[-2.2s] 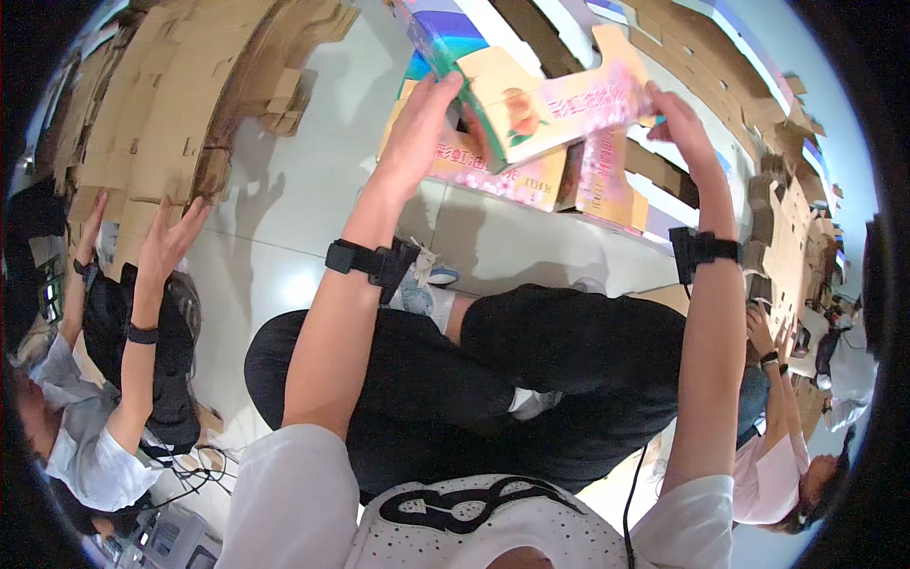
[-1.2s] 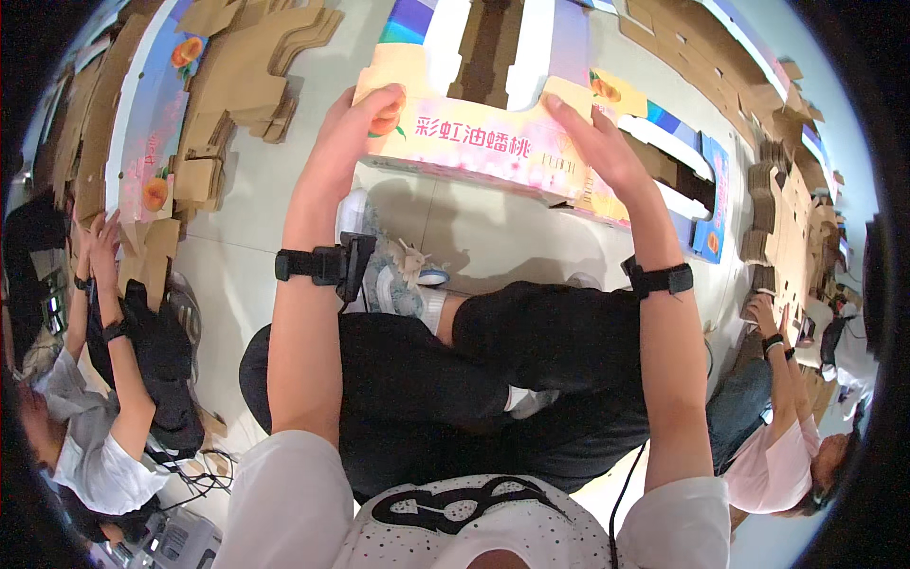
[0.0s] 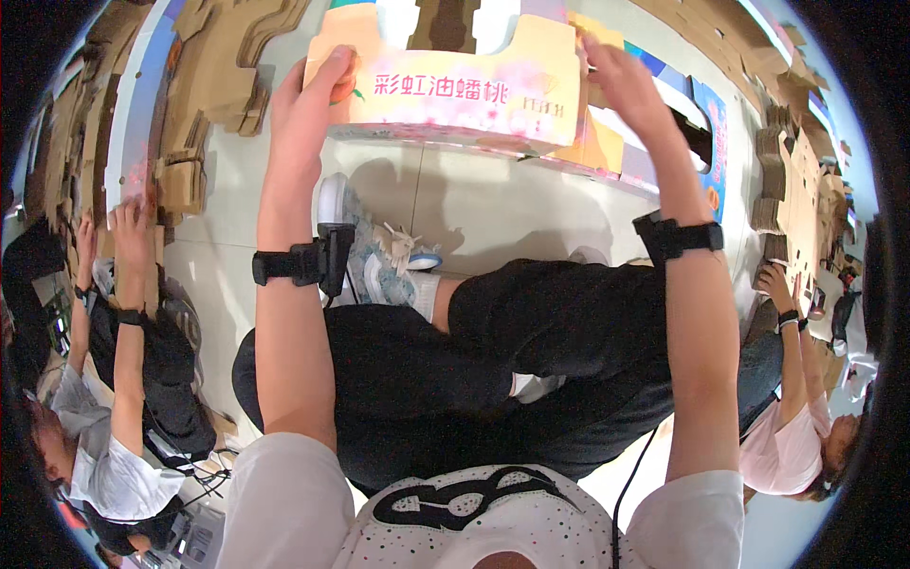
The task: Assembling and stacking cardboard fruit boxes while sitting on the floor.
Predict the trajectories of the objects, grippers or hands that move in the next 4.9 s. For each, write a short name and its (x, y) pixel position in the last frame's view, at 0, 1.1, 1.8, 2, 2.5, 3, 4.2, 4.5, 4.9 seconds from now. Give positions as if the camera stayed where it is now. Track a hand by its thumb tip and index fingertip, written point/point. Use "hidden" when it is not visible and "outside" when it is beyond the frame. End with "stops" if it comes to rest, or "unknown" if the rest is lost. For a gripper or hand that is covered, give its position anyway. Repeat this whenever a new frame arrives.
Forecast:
colorful peach-print cardboard box: (448, 50) (561, 61) (499, 54) (444, 45) (436, 37) (433, 35) (417, 31) (419, 52) (440, 49)
left hand: (346, 52)/(341, 58) (449, 86)/(446, 93) (402, 75)/(398, 73) (338, 49)/(328, 56) (347, 58)/(334, 66) (321, 56)/(329, 66) (280, 63)/(296, 64) (244, 66)/(245, 76) (266, 61)/(276, 60)
right hand: (583, 40)/(588, 58) (547, 88)/(604, 21) (578, 65)/(616, 51) (540, 86)/(568, 47) (520, 59)/(523, 53) (556, 95)/(586, 56) (542, 93)/(489, 48) (513, 149)/(457, 78) (526, 116)/(462, 60)

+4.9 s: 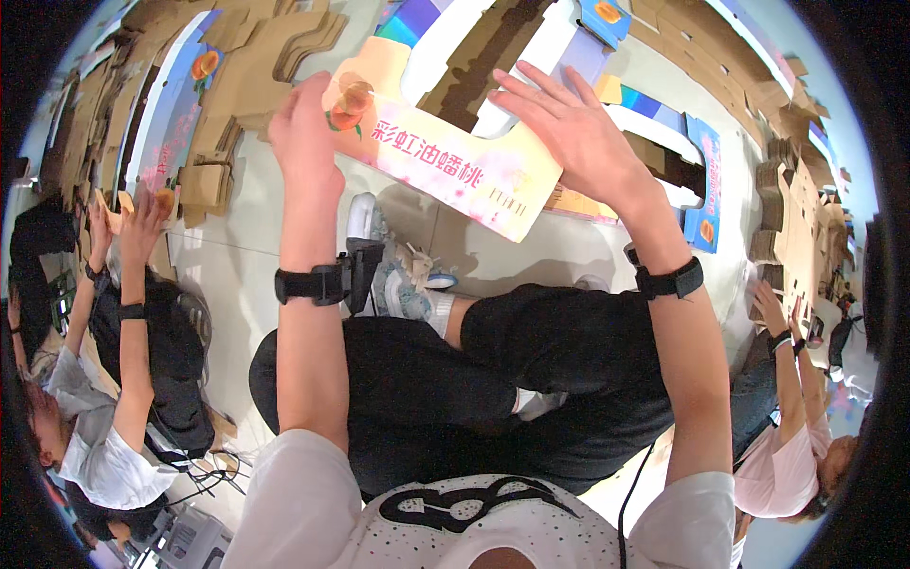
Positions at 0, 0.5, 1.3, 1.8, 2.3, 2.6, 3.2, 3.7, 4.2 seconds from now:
colorful peach-print cardboard box: (481, 85) (503, 72) (651, 130) (662, 150) (663, 154) (661, 153) (659, 147) (622, 97) (454, 63)
left hand: (322, 75)/(327, 75) (261, 52)/(248, 16) (443, 138)/(421, 102) (381, 121)/(371, 106) unknown
right hand: (550, 152)/(500, 97) (557, 127)/(522, 63) (620, 212)/(612, 124) (603, 207)/(599, 132) (600, 207)/(596, 132) (600, 203)/(595, 127) (607, 210)/(601, 127) (609, 177)/(591, 94) (563, 120)/(565, 75)

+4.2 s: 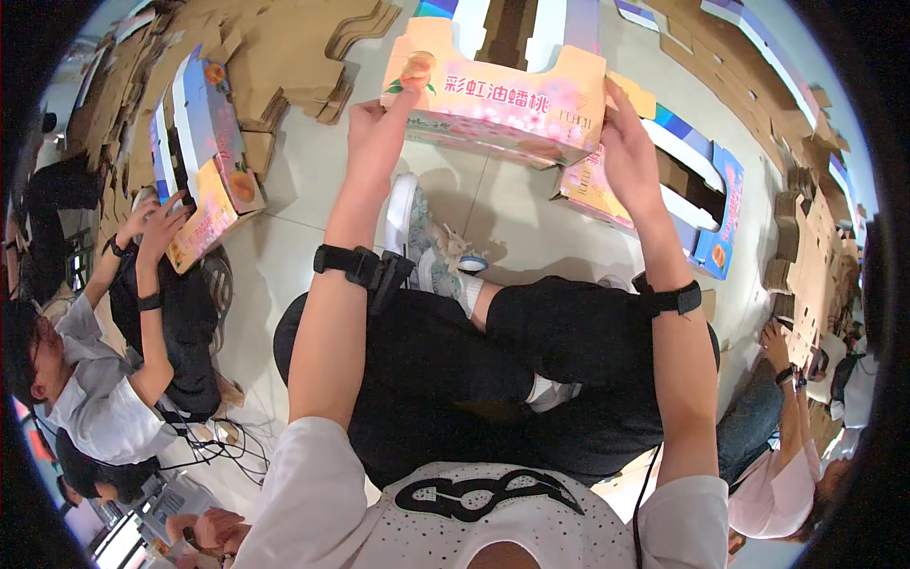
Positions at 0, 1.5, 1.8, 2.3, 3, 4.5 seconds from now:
colorful peach-print cardboard box: (505, 64) (511, 97) (516, 100) (533, 99) (502, 90) (551, 118)
left hand: (420, 88)/(395, 102) (397, 89)/(394, 113) (400, 82)/(404, 113) (421, 87)/(423, 91) (398, 77)/(393, 80) (391, 84)/(395, 87)
right hand: (598, 126)/(602, 86) (601, 208)/(598, 145) (592, 220)/(593, 157) (589, 172)/(624, 99) (586, 205)/(598, 124) (580, 161)/(549, 109)

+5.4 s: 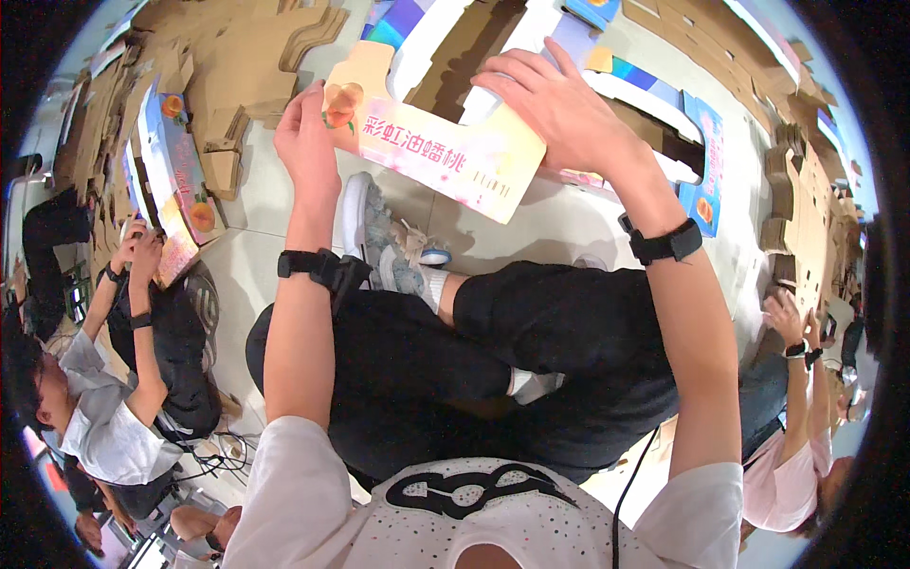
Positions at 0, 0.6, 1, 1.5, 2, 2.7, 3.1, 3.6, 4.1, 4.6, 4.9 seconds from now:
colorful peach-print cardboard box: (469, 83) (692, 69) (798, 250) (759, 221) (762, 236) (810, 292) stops
colorful peach-print cardboard box: (654, 135) (654, 135) (654, 135) (654, 135) (654, 135) (651, 90) (476, 39) (442, 41) (474, 46) (453, 64) (450, 60)
left hand: (320, 90)/(327, 88) (316, 95)/(309, 87) (358, 91)/(348, 76) (351, 96)/(346, 86) (370, 97)/(360, 85) (381, 102)/(351, 90) (314, 86)/(305, 90) (314, 90)/(325, 95) (337, 80)/(347, 87) (358, 85)/(375, 98) (380, 86)/(397, 93)
right hand: (528, 125)/(482, 78) (675, 123)/(690, 37) (777, 210)/(815, 198) (743, 172)/(776, 191) (738, 176)/(764, 181) (638, 155)/(634, 90) (592, 102)/(543, 54) (530, 67)/(561, 75) (572, 68)/(555, 73) (554, 112)/(554, 93) (551, 90)/(559, 79)

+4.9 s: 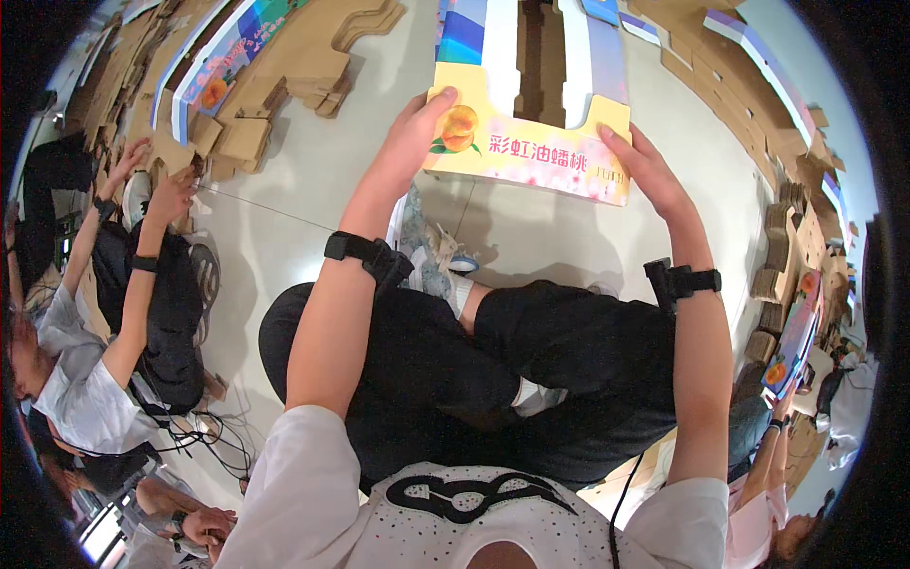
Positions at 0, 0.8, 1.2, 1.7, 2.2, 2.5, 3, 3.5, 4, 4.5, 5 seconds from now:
colorful peach-print cardboard box: (533, 85) (532, 91) (529, 97) (526, 95) (527, 97) (527, 101) (531, 96) (547, 94) (546, 98) stops
left hand: (450, 91)/(456, 100) (438, 87)/(456, 99) (425, 77)/(449, 89) (421, 73)/(439, 87) (435, 84)/(451, 96) (430, 79)/(440, 94) (433, 80)/(452, 91) (449, 100)/(465, 97) (457, 96)/(444, 106) (445, 91)/(458, 97) (439, 88)/(455, 97)
right hand: (604, 130)/(605, 119) (599, 114)/(592, 119) (591, 129)/(592, 135) (593, 127)/(598, 127) (595, 121)/(588, 123) (589, 137)/(580, 139) (597, 129)/(591, 133) (613, 129)/(610, 140) (608, 132)/(613, 150) (608, 134)/(614, 148) (610, 129)/(630, 118)

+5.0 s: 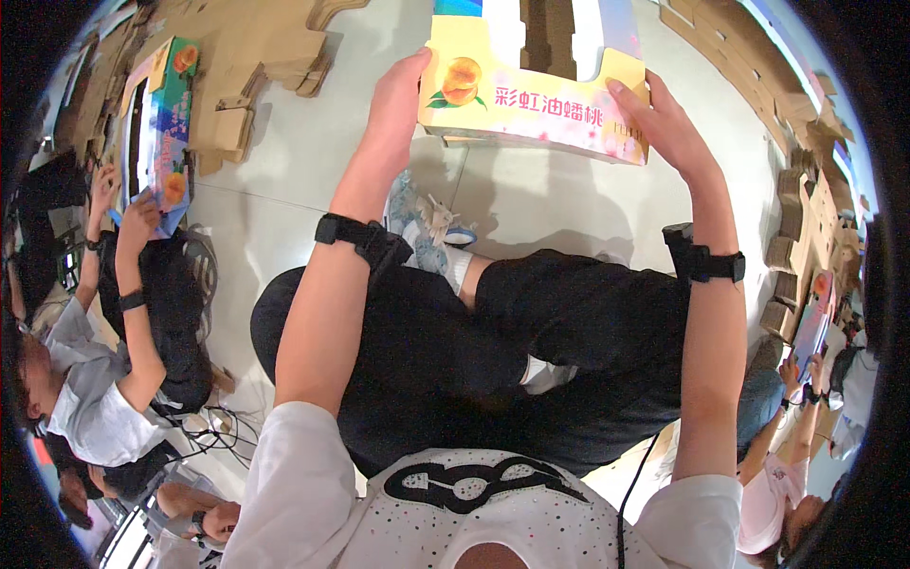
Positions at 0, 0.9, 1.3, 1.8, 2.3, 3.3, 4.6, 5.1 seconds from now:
colorful peach-print cardboard box: (543, 57) (538, 42) (549, 38) (549, 37) (549, 37) (530, 59) (518, 65) (521, 54)
left hand: (421, 52)/(441, 61) outside outside outside (473, 36)/(457, 26) (421, 51)/(422, 64) (440, 64)/(412, 48) (451, 67)/(407, 38)
right hand: (612, 84)/(633, 74) (601, 86)/(633, 45) (603, 74)/(625, 50) (447, 166)/(430, 194) (573, 100)/(552, 96) (535, 169)/(533, 95) (544, 169)/(529, 89) (565, 177)/(549, 88)

